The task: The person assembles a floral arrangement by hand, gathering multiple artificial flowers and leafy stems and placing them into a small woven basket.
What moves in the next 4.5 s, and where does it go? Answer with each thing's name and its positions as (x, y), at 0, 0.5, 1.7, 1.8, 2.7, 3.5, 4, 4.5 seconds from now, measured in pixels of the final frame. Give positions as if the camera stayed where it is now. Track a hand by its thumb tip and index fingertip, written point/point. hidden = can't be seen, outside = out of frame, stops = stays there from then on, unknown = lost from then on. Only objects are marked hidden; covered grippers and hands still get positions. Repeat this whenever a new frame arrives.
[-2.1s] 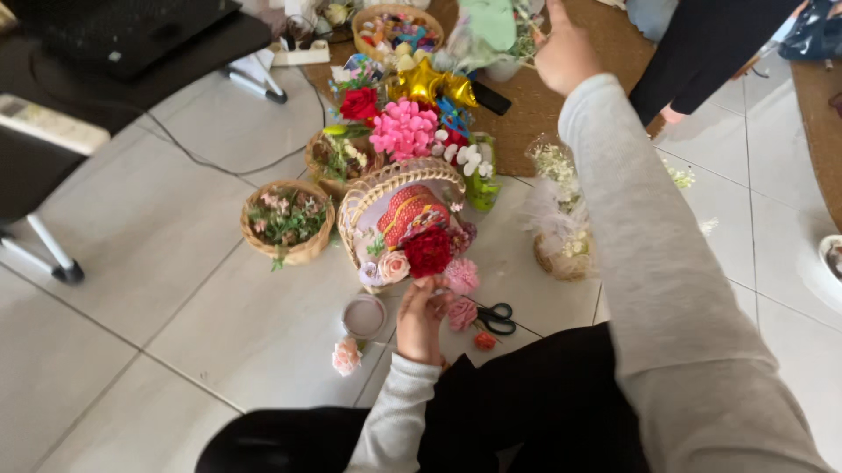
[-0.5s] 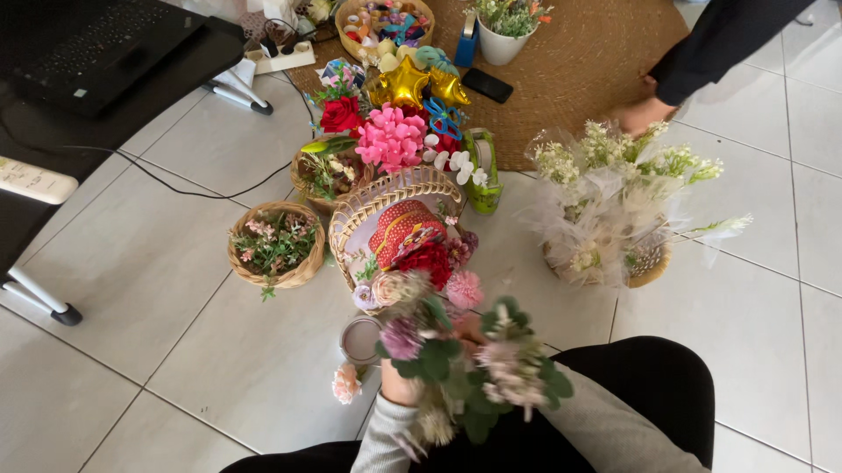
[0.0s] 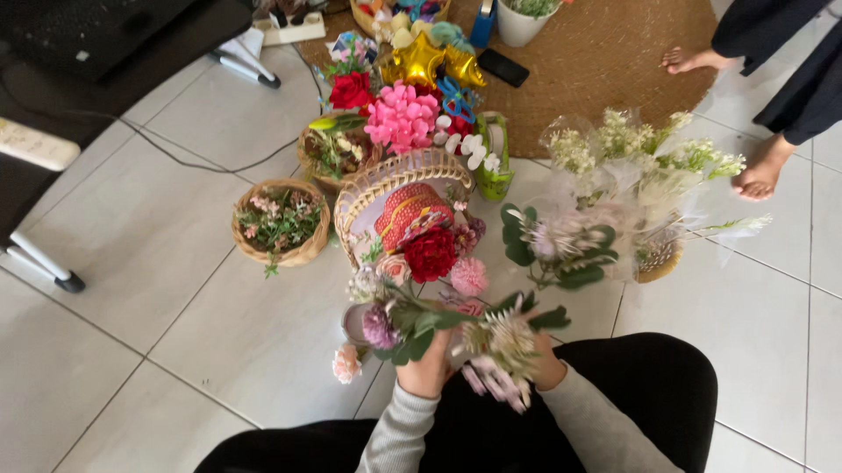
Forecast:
purple and white artificial flower bunch with leaves: (480, 315) (473, 284) (454, 287) (467, 289) (471, 285) (474, 283) (583, 330) (506, 307)
left hand: (428, 331)/(442, 308) (464, 328)/(459, 326) (453, 327)/(446, 327) (451, 330)/(438, 329) (454, 330)/(448, 321) (468, 330)/(461, 329) (516, 351)/(517, 348) (489, 352)/(477, 355)
right hand: (519, 317)/(480, 321) (485, 320)/(474, 343) (474, 338)/(468, 326) (471, 348)/(462, 338) (479, 333)/(470, 333) (483, 339)/(476, 329) (509, 351)/(507, 344) (519, 363)/(514, 384)

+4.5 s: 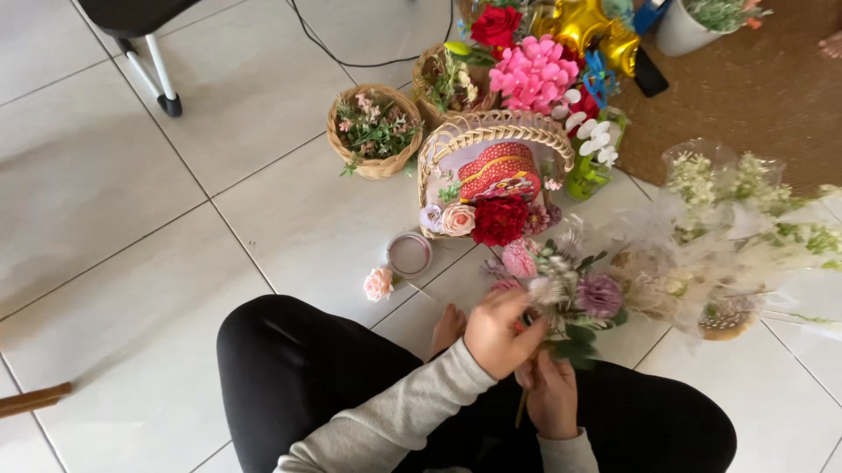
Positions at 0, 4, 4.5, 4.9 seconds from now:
purple and white artificial flower bunch with leaves: (572, 296) (490, 341) (472, 320) (472, 320)
yellow flower sprig: (460, 84) hidden (568, 188) (569, 188)
left hand: (549, 324)/(536, 322) (381, 21)/(370, 1) (574, 246)/(563, 232) (576, 238)/(570, 231)
right hand: (550, 353)/(536, 369) (523, 393)/(514, 391) (588, 287)/(588, 267) (566, 264)/(565, 258)

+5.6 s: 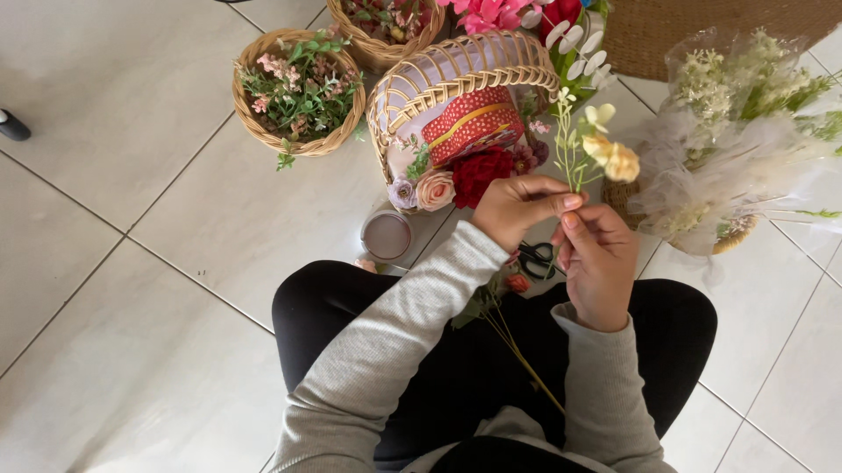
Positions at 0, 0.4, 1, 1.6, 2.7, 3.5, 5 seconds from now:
yellow flower sprig: (588, 151) (600, 156) (547, 170) (372, 161) (392, 155) (312, 208) (312, 208)
left hand: (581, 205)/(580, 196) (587, 229)/(590, 210) (553, 224)/(548, 204) (388, 168)/(379, 155) (402, 169)/(398, 159) (442, 229)/(427, 213) (438, 194)/(431, 189)
right hand: (571, 222)/(568, 224) (585, 232)/(578, 238) (563, 255)/(548, 231) (588, 256)/(583, 255) (551, 264)/(548, 260) (545, 264)/(543, 260) (448, 215)/(443, 216)

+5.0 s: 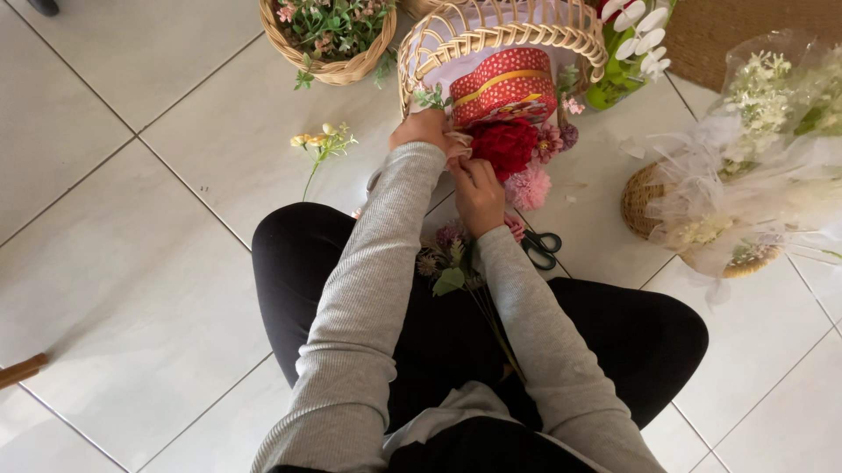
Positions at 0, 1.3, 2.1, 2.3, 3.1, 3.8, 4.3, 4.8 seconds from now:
left hand: (453, 150)/(447, 144) (460, 159)/(441, 144) (454, 145)/(436, 141) (442, 155)/(430, 151) (471, 155)/(477, 140) (472, 151)/(461, 151) (466, 139)/(453, 131) (472, 188)/(481, 168)
right hand: (458, 173)/(452, 174) (456, 169)/(454, 180) (464, 197)/(469, 194) (543, 236)/(545, 230) (610, 266)/(603, 263) (555, 278)/(550, 267) (547, 273)/(547, 260) (534, 286)/(535, 272)

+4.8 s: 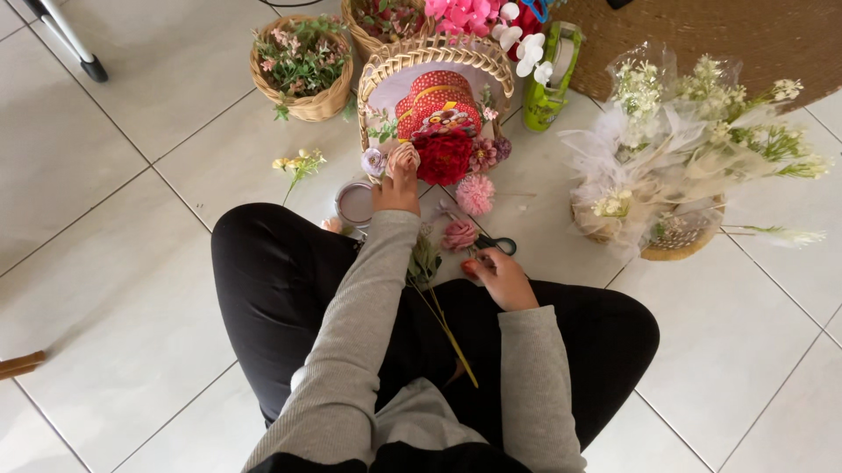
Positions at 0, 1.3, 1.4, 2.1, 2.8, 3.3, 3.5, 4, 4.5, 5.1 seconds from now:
peach rose head: (403, 159) (403, 161) (402, 159) (394, 159) (384, 155) (396, 149) (404, 164) (434, 176) (460, 191) (452, 187)
left hand: (411, 186)/(416, 168) (389, 160)/(388, 142) (398, 162)/(402, 148) (250, 113)/(237, 108) (369, 146)/(371, 150) (369, 144)/(373, 148) (365, 143)/(371, 149) (419, 164)/(416, 164) (446, 170)/(450, 169) (461, 191)/(467, 190)
right hand: (470, 268)/(476, 262) (462, 272)/(471, 262) (463, 273)/(473, 262) (470, 262)/(471, 257) (383, 177)/(392, 141) (400, 161)/(400, 148) (406, 172)/(419, 166) (434, 188)/(447, 171) (452, 209)/(487, 190) (455, 202)/(473, 176)

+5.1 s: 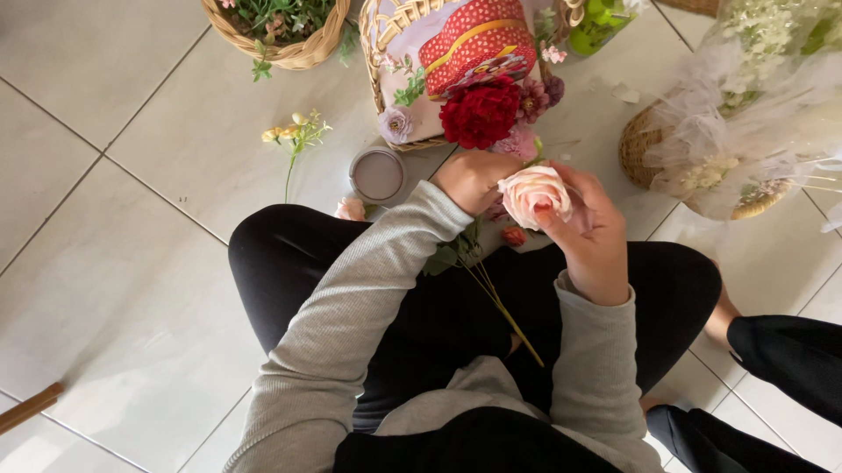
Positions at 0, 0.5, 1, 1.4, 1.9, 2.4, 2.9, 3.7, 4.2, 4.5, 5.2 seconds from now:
peach rose head: (534, 196) (529, 193) (546, 169) (536, 158) (531, 156) (520, 156) (523, 144) (518, 148) (528, 151) (537, 159) (542, 160)
left hand: (529, 182)/(536, 180) (525, 180)/(533, 173) (520, 147)/(530, 128) (530, 170)/(524, 147) (525, 167)/(522, 148) (525, 173)/(522, 127) (526, 167)/(518, 125) (503, 164)/(508, 134) (516, 169)/(524, 122) (523, 176)/(529, 142) (524, 170)/(544, 136)
right hand: (540, 217)/(559, 175) (526, 214)/(553, 184) (550, 184)/(574, 153) (542, 169)/(549, 151) (527, 170)/(548, 152) (530, 172)/(541, 153) (528, 175)/(553, 141) (511, 175)/(536, 129) (530, 176)/(564, 128) (536, 188)/(582, 130) (525, 189)/(552, 145)

